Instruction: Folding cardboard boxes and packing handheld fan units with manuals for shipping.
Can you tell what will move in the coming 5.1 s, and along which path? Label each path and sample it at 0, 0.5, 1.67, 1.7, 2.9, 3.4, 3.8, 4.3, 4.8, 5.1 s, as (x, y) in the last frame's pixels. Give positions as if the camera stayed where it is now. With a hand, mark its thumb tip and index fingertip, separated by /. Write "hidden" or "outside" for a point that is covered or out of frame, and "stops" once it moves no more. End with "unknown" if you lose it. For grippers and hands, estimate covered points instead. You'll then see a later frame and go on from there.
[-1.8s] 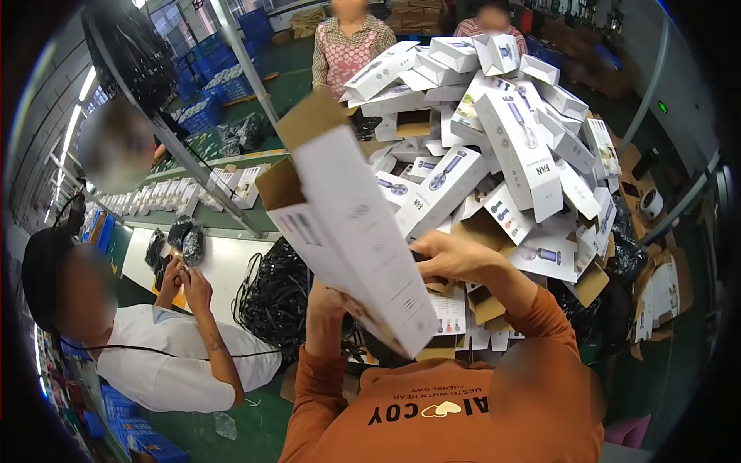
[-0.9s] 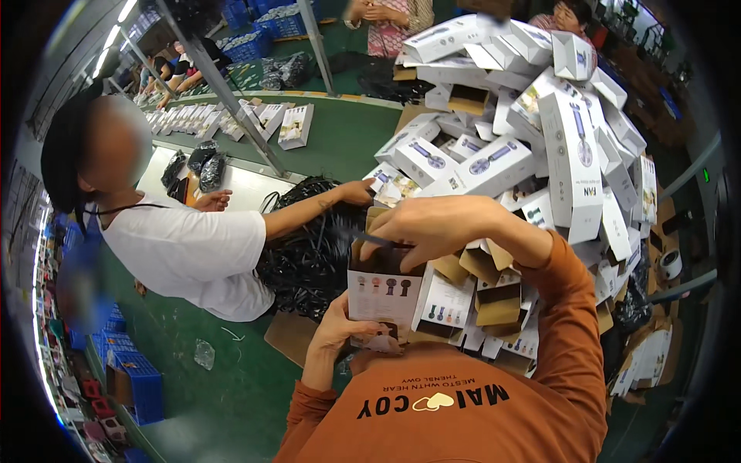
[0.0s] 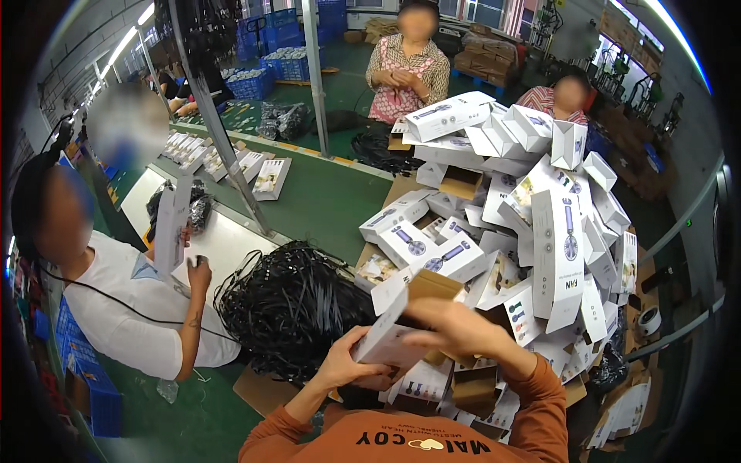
white fan carton: (403, 321) (300, 234) hidden hidden (320, 230) stops
white fan carton: (438, 264) (438, 264) (438, 264) (438, 264) (438, 264) (438, 264) (426, 277) (367, 370) (368, 374) (372, 378)
black lanyard strap: hidden hidden hidden hidden hidden (406, 361) (463, 393) (454, 365) (442, 333) (390, 349)
left hand: (385, 370)/(379, 333) (312, 250)/(308, 238) (317, 306)/(316, 301) (317, 308)/(316, 302) (388, 338)/(385, 337) (339, 317)/(340, 323) (369, 310)/(366, 295) (367, 336)/(362, 335) (377, 393)/(363, 360) (375, 398)/(365, 361)
right hand: (407, 341)/(406, 316) (498, 322)/(495, 316) (566, 408)/(587, 398) (565, 407)/(586, 397) (385, 377)/(388, 354) (458, 388)/(452, 399) (465, 368)/(457, 379) (386, 384)/(396, 330) (462, 286)/(445, 297) (401, 277)/(389, 296)

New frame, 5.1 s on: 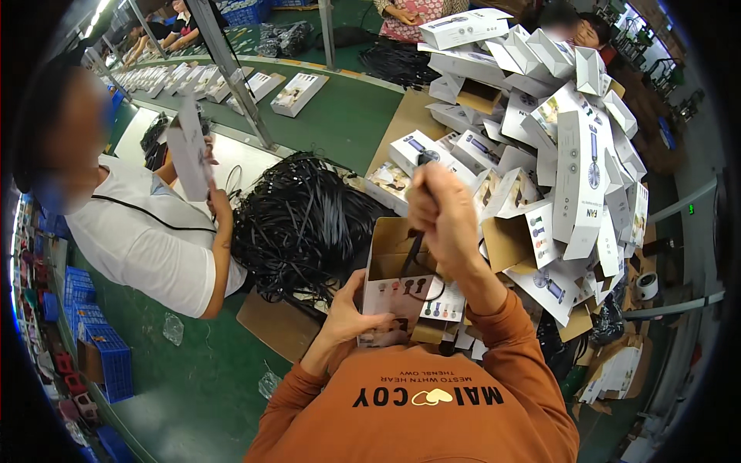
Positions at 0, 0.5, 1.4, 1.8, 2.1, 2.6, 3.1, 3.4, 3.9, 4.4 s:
white fan carton: (396, 287) (389, 285) (404, 288) (396, 286) (403, 291) (398, 276) (399, 282) (403, 290) (391, 227) (375, 172)
black lanyard strap: (417, 252) (395, 263) hidden hidden hidden (408, 251) (419, 242) hidden hidden hidden
left hand: (390, 317)/(379, 274) (390, 311)/(377, 275) (399, 325)/(386, 286) (394, 328)/(380, 284) (399, 327)/(387, 281) (395, 326)/(381, 285) (398, 330)/(383, 286) (401, 341)/(393, 282) (395, 298)/(379, 251) (369, 232)/(348, 197)
right hand: (432, 169)/(417, 191) (417, 288)/(411, 250) (428, 263)/(431, 262) (429, 266)/(428, 261) (408, 251)/(404, 232) (437, 248)/(436, 245) (452, 239)/(459, 239) (413, 297)/(407, 295) (388, 268)/(399, 257) (423, 220)/(425, 198)

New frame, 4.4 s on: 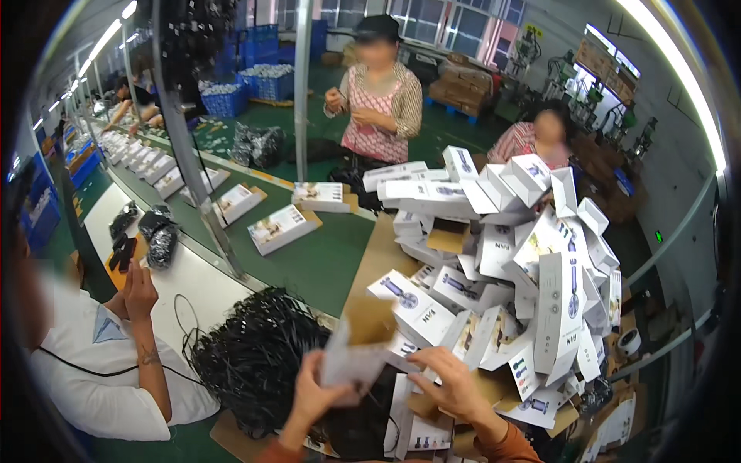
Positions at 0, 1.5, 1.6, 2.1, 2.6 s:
white fan carton: (357, 347) (287, 289) stops
black lanyard strap: hidden hidden hidden (364, 385) outside
left hand: (348, 385)/(324, 351) outside/(347, 462) outside outside outside/(422, 456)
right hand: (406, 385)/(407, 364) outside/(366, 455) outside (363, 399)/(374, 399) (520, 419)/(501, 443)

